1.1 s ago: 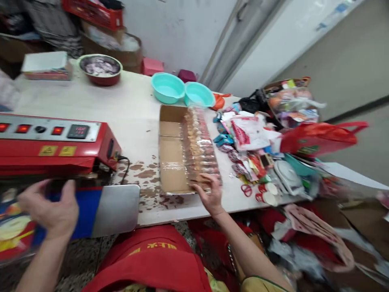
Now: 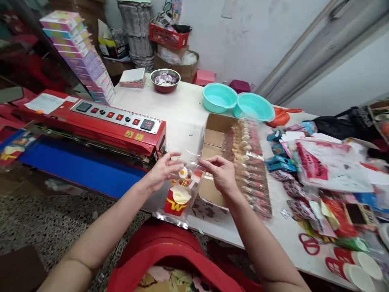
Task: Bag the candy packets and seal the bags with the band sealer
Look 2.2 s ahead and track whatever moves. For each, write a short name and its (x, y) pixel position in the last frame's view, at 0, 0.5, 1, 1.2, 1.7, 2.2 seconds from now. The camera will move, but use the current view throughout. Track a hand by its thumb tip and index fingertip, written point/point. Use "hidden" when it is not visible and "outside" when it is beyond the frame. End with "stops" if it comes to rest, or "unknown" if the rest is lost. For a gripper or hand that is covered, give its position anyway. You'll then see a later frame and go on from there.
clear plastic bag of fries-and-egg candy: (179, 193) (149, 195) stops
left hand: (186, 168)/(182, 157) (156, 188)/(160, 174) (160, 185)/(159, 180) (160, 189)/(160, 178) (159, 183)/(159, 179) (159, 185)/(162, 174)
right hand: (201, 161)/(204, 163) (175, 170)/(175, 170) (165, 187)/(168, 185) (163, 185)/(169, 185) (161, 185)/(168, 186) (163, 185)/(169, 182)

